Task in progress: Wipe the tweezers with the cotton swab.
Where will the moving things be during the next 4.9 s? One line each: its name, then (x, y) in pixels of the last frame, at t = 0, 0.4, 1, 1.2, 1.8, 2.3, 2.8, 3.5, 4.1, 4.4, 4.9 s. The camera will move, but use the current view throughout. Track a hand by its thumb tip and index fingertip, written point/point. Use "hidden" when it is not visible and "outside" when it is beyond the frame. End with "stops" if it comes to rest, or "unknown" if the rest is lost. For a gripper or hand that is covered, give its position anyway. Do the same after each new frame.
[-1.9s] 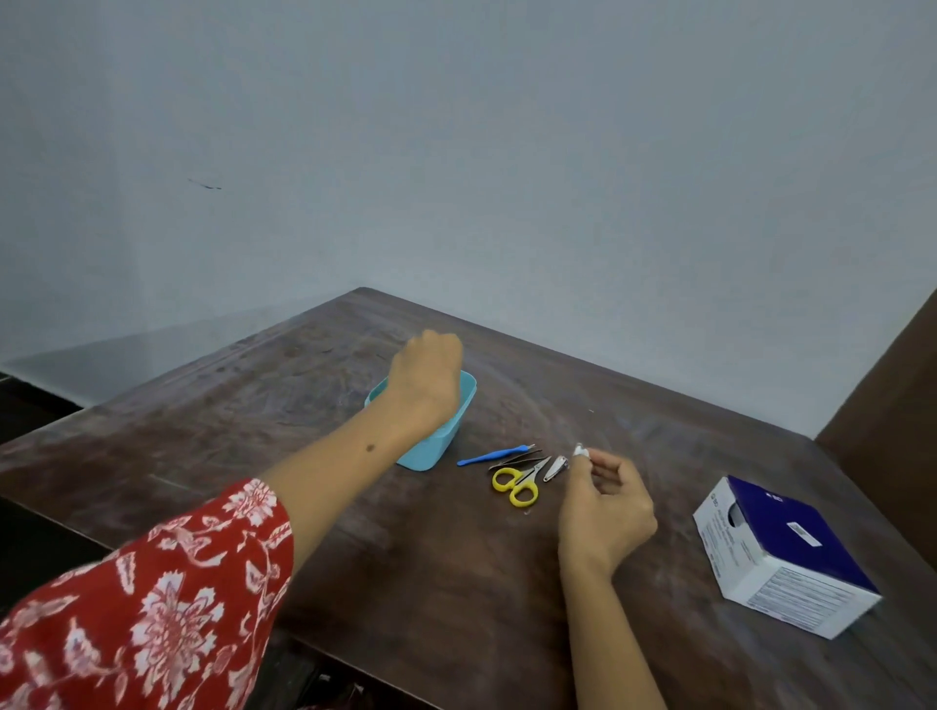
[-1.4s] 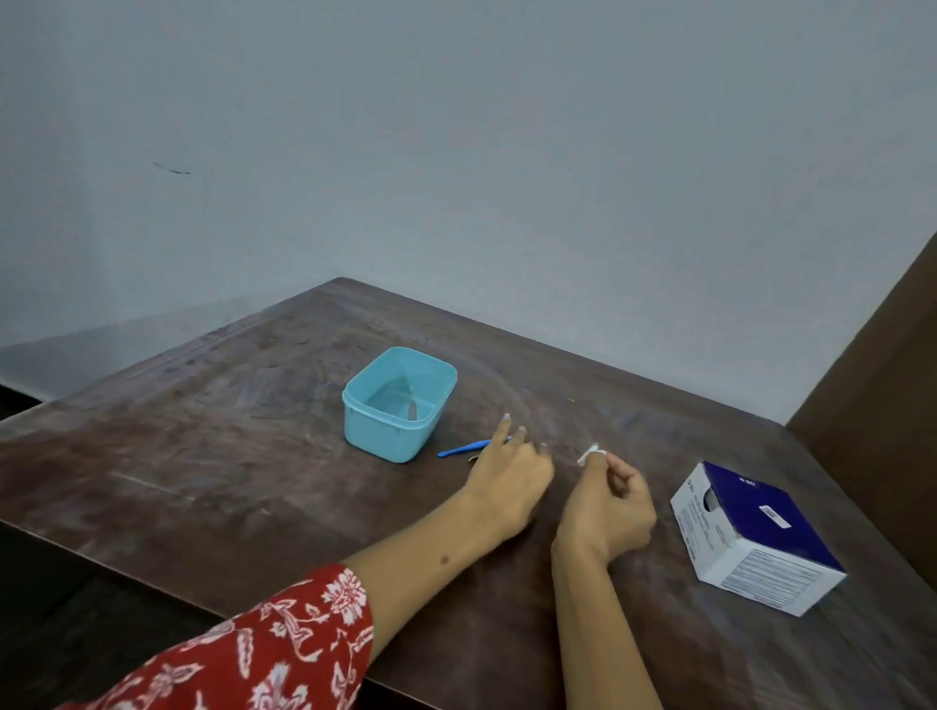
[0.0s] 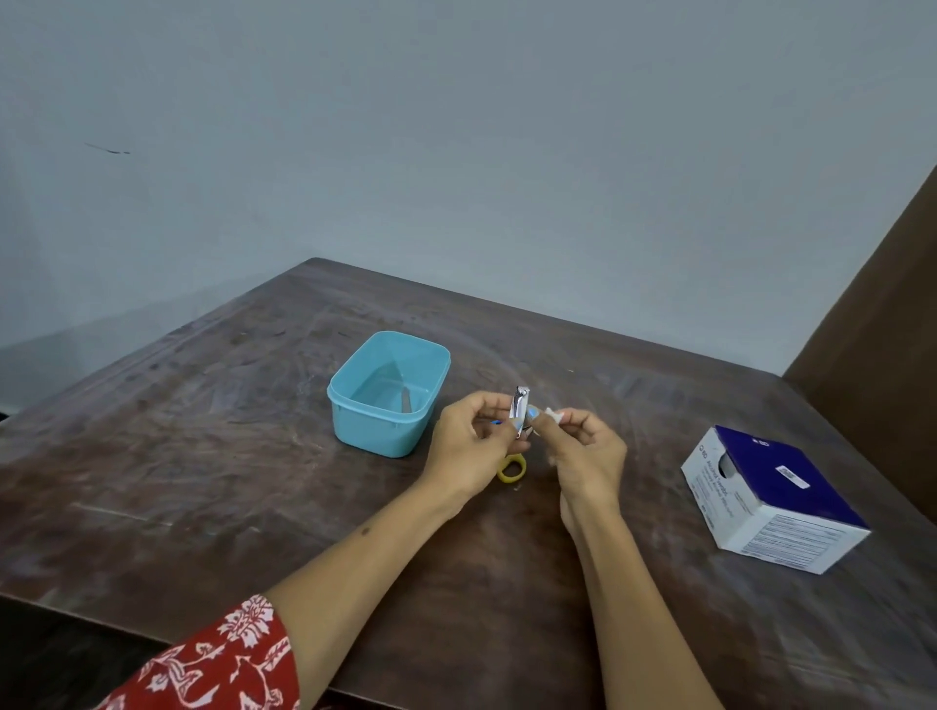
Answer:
white cotton swab: (553, 416) (545, 410) (536, 409) (538, 408) (530, 411) (542, 413) (531, 413) (522, 415) (518, 406) (532, 397) (517, 406)
left hand: (518, 423)/(522, 406) (525, 430)/(528, 412) (521, 426)/(524, 406) (522, 426)/(525, 404) (516, 425)/(520, 408) (522, 425)/(522, 406) (516, 428)/(519, 411) (512, 436)/(514, 413) (503, 431)/(513, 414) (508, 433)/(520, 413) (498, 428)/(512, 410)
right hand: (529, 410)/(550, 419) (539, 408)/(540, 413) (533, 410)/(541, 413) (542, 407)/(550, 418) (532, 418)/(538, 404) (532, 413)/(540, 409) (539, 418)/(531, 411) (522, 417)/(541, 388) (514, 405)/(516, 402) (527, 405)/(532, 396) (512, 412)/(514, 405)

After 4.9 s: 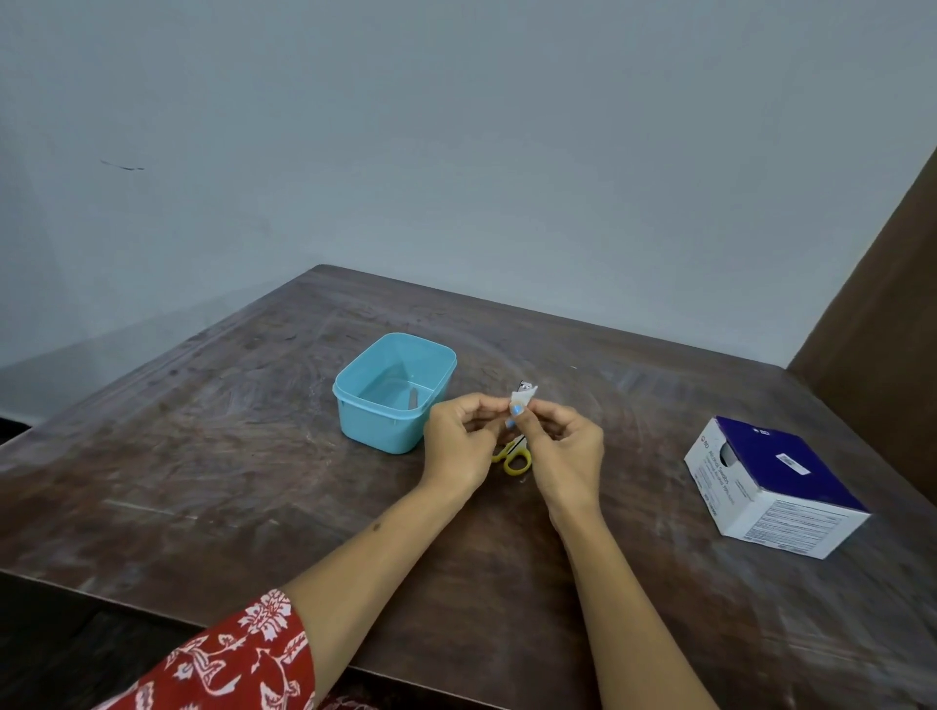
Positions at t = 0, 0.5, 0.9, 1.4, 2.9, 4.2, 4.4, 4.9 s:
left hand: (504, 421)/(517, 403) (514, 426)/(522, 408) (514, 425)/(517, 405) (511, 427)/(523, 406) (508, 432)/(517, 400) (521, 400)/(524, 386) stops
right hand: (516, 405)/(518, 399) (523, 404)/(550, 388) (526, 399)/(534, 392) (528, 398)/(536, 391) (514, 409)/(521, 404) (524, 409)/(530, 400) (521, 416)/(523, 411) (525, 419)/(543, 392)

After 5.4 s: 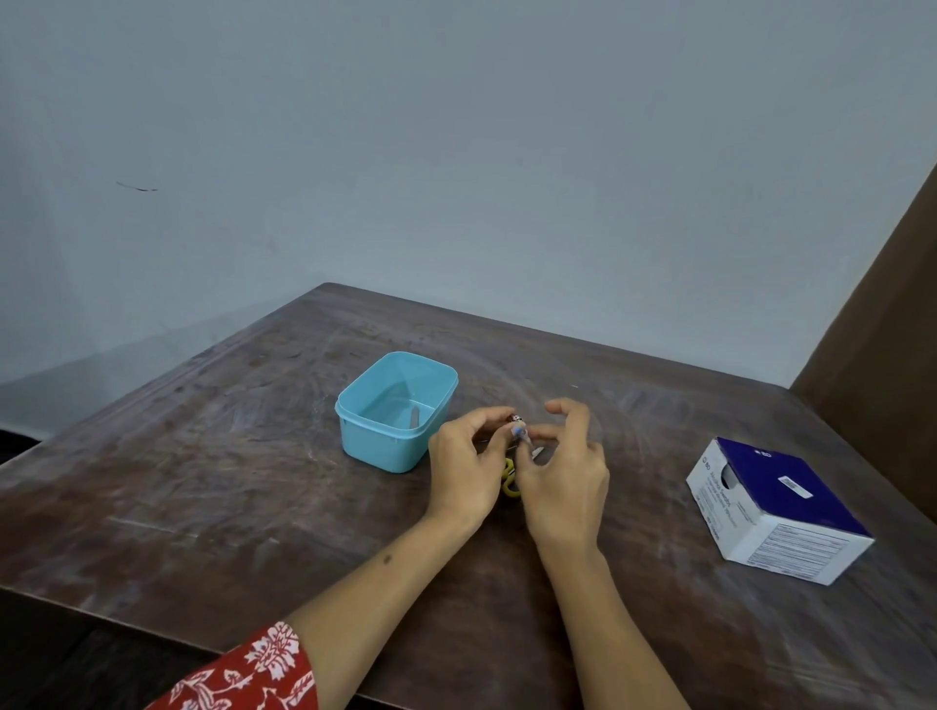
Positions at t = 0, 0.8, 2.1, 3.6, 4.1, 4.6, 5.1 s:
white cotton swab: hidden hidden hidden (521, 445) (533, 424) (528, 422) (523, 425)
metal nail clipper (tweezers): (518, 429) (515, 428) (512, 427) (503, 409) (506, 413) (520, 416) (521, 420)
right hand: (518, 438)/(546, 404) (517, 439)/(547, 400) (514, 437)/(543, 402) (527, 448)/(534, 433) (540, 422)/(542, 406) (535, 422)/(532, 406) (528, 424)/(529, 420)

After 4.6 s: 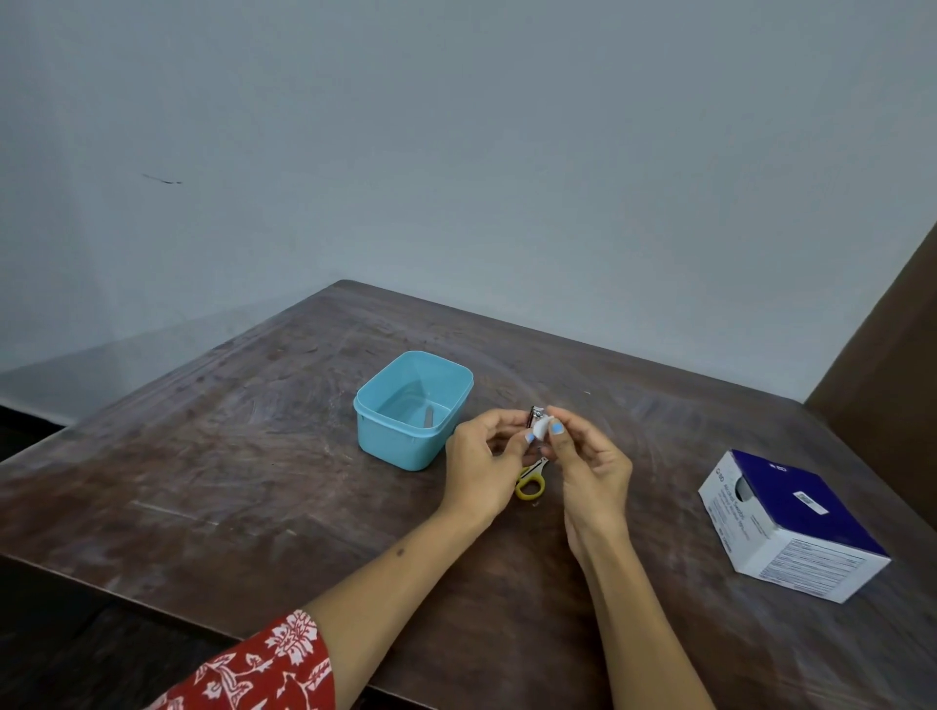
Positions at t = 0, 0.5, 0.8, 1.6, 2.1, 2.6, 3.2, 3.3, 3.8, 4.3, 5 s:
metal nail clipper (tweezers): (534, 420) (536, 424) (536, 437) (533, 441) (541, 445) (542, 445) (541, 446) (540, 446) (539, 444) stops
left hand: (527, 437)/(536, 417) (529, 442)/(537, 422) (534, 446)/(542, 429) (526, 448)/(536, 428) (536, 453)/(547, 438) (538, 454)/(550, 437) (536, 456)/(549, 439) (534, 454)/(545, 438) (526, 448)/(540, 430) (530, 451)/(545, 437) (532, 451)/(546, 439)
right hand: (550, 427)/(548, 411) (543, 429)/(544, 425) (540, 426)/(544, 417) (531, 435)/(540, 425) (549, 427)/(550, 422) (546, 431)/(548, 427) (546, 435)/(555, 425) (540, 436)/(554, 423) (535, 431)/(551, 423) (549, 427)/(554, 414) (545, 427)/(550, 417)

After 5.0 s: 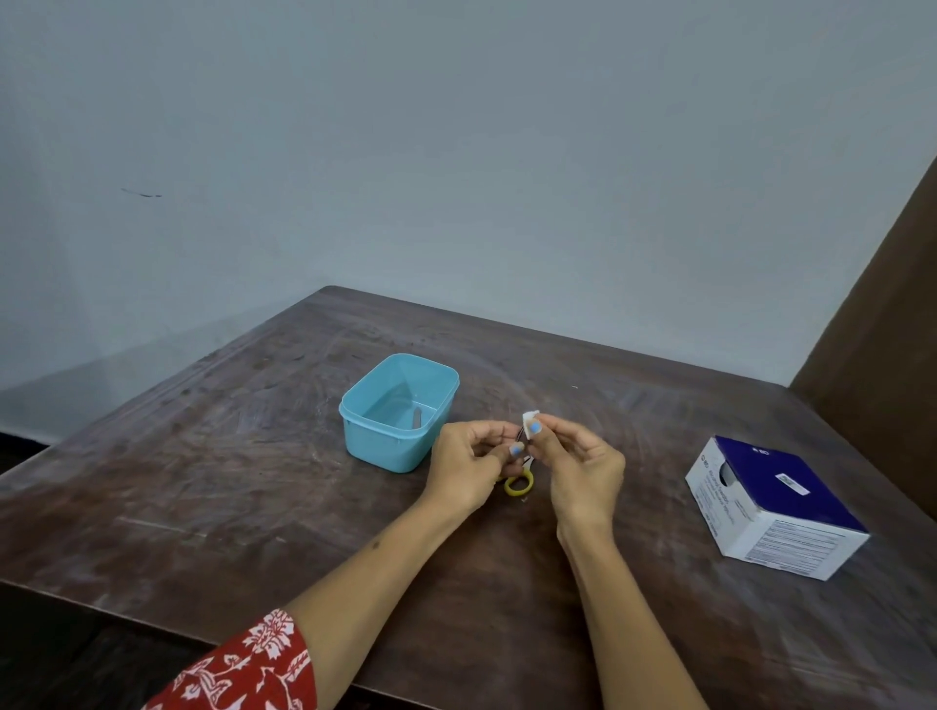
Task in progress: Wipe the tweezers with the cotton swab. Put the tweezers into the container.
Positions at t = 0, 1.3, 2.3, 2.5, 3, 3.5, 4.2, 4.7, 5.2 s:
white cotton swab: (530, 420) (540, 410) (536, 422) (523, 419) (525, 420) (540, 417) (560, 416) (567, 422) (563, 424)
metal nail clipper (tweezers): (523, 435) (522, 422) (524, 425) (520, 421) (524, 425) (527, 430) (533, 427) (422, 369) (415, 391)
left hand: (519, 447)/(531, 435) (513, 438)/(524, 422) (513, 440)/(527, 423) (510, 437)/(519, 419) (514, 442)/(521, 424) (519, 447)/(533, 433) (524, 441)/(535, 426) (401, 380)/(413, 377) (398, 405)/(390, 391)
right hand: (530, 423)/(535, 413) (538, 412)/(519, 420) (550, 425)/(536, 415) (525, 424)/(532, 408) (524, 431)/(536, 408) (541, 421)/(544, 410) (559, 420)/(560, 415) (575, 425)/(583, 418) (567, 428)/(574, 419)

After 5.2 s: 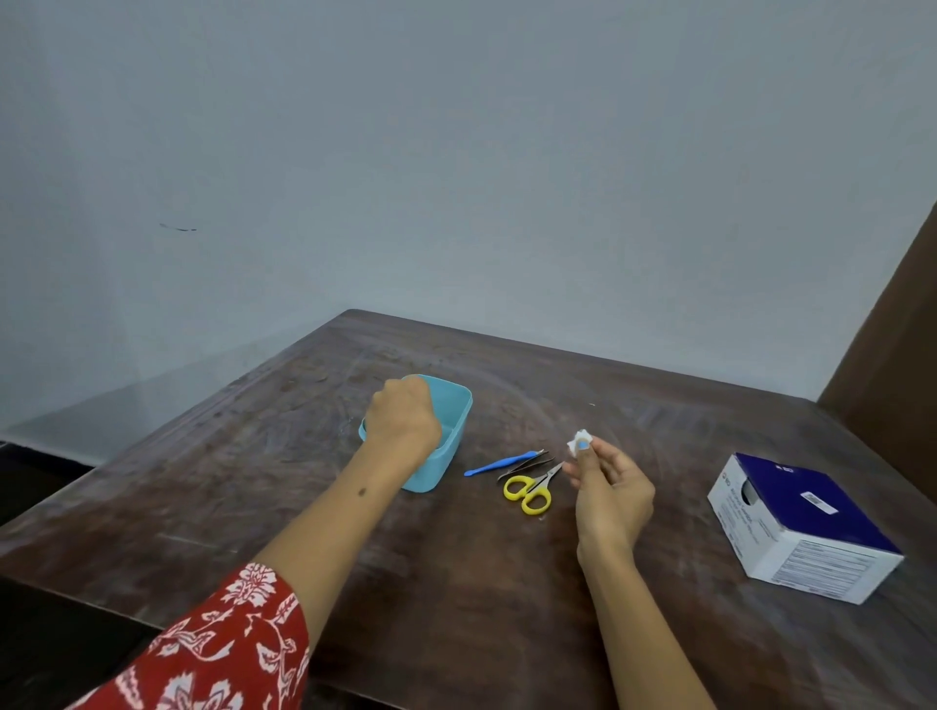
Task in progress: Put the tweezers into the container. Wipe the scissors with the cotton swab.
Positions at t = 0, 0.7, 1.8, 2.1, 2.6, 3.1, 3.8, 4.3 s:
white cotton swab: (580, 442) (592, 447) (571, 440) (563, 442) (557, 440) (558, 436) (550, 440) (569, 436)
metal nail clipper (tweezers): (433, 411) (424, 441) stops
yellow-handled scissors: (531, 489) (548, 486) (551, 458) (546, 460) (540, 459) (548, 470) (543, 468) (556, 479)
left hand: (417, 424)/(409, 411) (545, 487)/(535, 475) (535, 465)/(545, 448) (539, 470)/(549, 450) (538, 465)/(542, 454) (544, 475)/(549, 466) (541, 472)/(544, 463) (549, 483)/(552, 473)
right hand: (583, 446)/(590, 437) (602, 454)/(615, 427) (575, 452)/(581, 432) (568, 449)/(566, 434) (566, 447)/(576, 415) (560, 440)/(591, 415) (554, 443)/(561, 432) (577, 436)/(588, 422)

